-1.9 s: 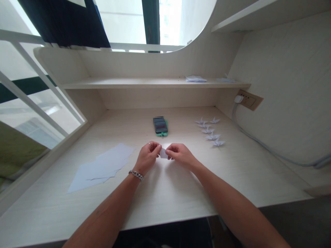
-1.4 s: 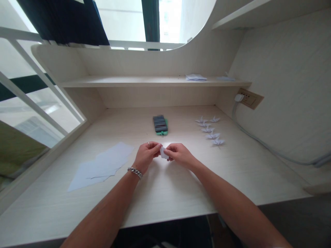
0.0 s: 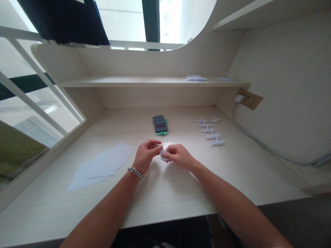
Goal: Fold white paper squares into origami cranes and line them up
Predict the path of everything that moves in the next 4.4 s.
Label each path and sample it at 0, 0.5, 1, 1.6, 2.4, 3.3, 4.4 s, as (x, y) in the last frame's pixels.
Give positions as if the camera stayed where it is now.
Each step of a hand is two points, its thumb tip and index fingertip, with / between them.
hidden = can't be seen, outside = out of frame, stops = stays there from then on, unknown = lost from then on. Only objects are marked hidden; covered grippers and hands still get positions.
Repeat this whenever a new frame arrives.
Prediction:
partly folded white origami paper: (163, 154) (164, 155) (166, 149) (166, 144) (165, 144) (165, 141) (166, 149)
left hand: (164, 147)/(161, 144) (163, 148)/(160, 144) (163, 147)/(160, 141) (166, 148)/(163, 145) (164, 145)/(163, 143) (166, 148)/(162, 144) (166, 146)/(167, 148)
right hand: (161, 155)/(165, 159) (162, 155)/(165, 159) (164, 149)/(166, 152) (167, 147)/(166, 139) (168, 143)/(163, 141) (167, 146)/(166, 142) (167, 144)/(168, 146)

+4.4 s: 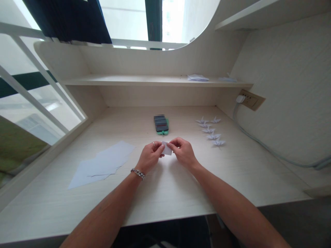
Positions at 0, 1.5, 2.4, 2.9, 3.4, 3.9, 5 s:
partly folded white origami paper: (167, 149) (167, 150) (165, 151) (161, 145) (163, 148) (163, 149) (161, 148)
left hand: (167, 145)/(167, 148) (165, 144)/(164, 146) (165, 148)/(163, 147) (162, 144)/(157, 142) (162, 150)/(164, 143) (164, 149)/(161, 146) (159, 150)/(164, 142)
right hand: (168, 143)/(169, 146) (170, 144)/(168, 146) (166, 146)/(166, 148) (164, 147)/(165, 144) (162, 153)/(161, 146) (168, 152)/(162, 146) (163, 154)/(160, 148)

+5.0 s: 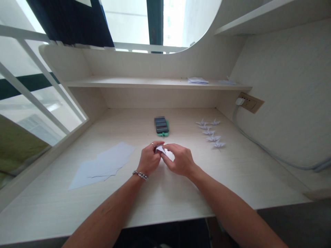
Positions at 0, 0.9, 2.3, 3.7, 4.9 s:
left hand: (159, 151)/(165, 144) (168, 150)/(167, 147) (162, 151)/(164, 150) (167, 146)/(167, 143) (167, 149)/(170, 145)
right hand: (163, 155)/(161, 149) (167, 147)/(167, 147) (172, 148)/(167, 147) (168, 144)/(165, 146) (166, 152)/(165, 147)

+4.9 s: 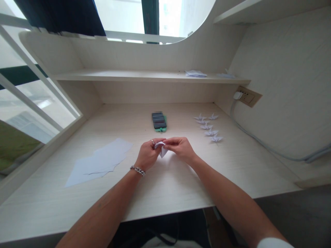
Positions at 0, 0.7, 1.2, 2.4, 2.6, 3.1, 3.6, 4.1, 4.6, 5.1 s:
partly folded white origami paper: (162, 149) (164, 147) (164, 148) (164, 151) (164, 152) (161, 145) (163, 145) stops
left hand: (164, 145)/(167, 141) (164, 146)/(167, 138) (162, 148)/(166, 140) (166, 151)/(165, 156) (165, 153)/(164, 158) (163, 144)/(163, 137) (165, 146)/(165, 141) (166, 142)/(165, 142) (161, 139)/(164, 139) (166, 144)/(167, 142)
right hand: (163, 148)/(162, 143) (166, 144)/(164, 142) (164, 144)/(164, 142) (164, 145)/(162, 144) (164, 145)/(162, 145) (165, 142)/(164, 139) (168, 143)/(166, 140) (165, 142)/(164, 141) (167, 139)/(167, 141) (165, 142)/(166, 143)

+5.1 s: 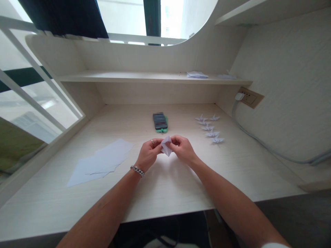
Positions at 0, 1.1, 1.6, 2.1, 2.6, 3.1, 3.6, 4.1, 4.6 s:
partly folded white origami paper: (167, 145) (167, 146) (165, 146) (166, 149) (168, 153) (169, 154) (169, 153) (170, 153) (167, 147)
left hand: (167, 145)/(168, 143) (166, 143)/(166, 145) (167, 143)/(166, 144) (168, 147)/(166, 148) (170, 154)/(167, 156) (169, 153)/(167, 155) (170, 153)/(168, 155) (171, 152)/(169, 156) (168, 144)/(166, 143)
right hand: (166, 143)/(167, 144) (166, 145)/(168, 144) (166, 142)/(164, 143) (167, 144)/(166, 142) (168, 145)/(168, 141) (167, 147)/(167, 141) (171, 138)/(170, 137) (169, 140)/(168, 139) (166, 144)/(166, 144)

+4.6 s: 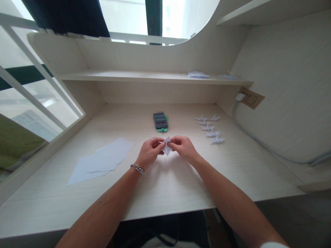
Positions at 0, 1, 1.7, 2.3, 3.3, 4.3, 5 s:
left hand: (168, 143)/(166, 142) (171, 149)/(168, 141) (167, 145)/(165, 143) (167, 145)/(165, 143) (166, 145)/(163, 150) (165, 148)/(163, 150) (163, 147)/(162, 151)

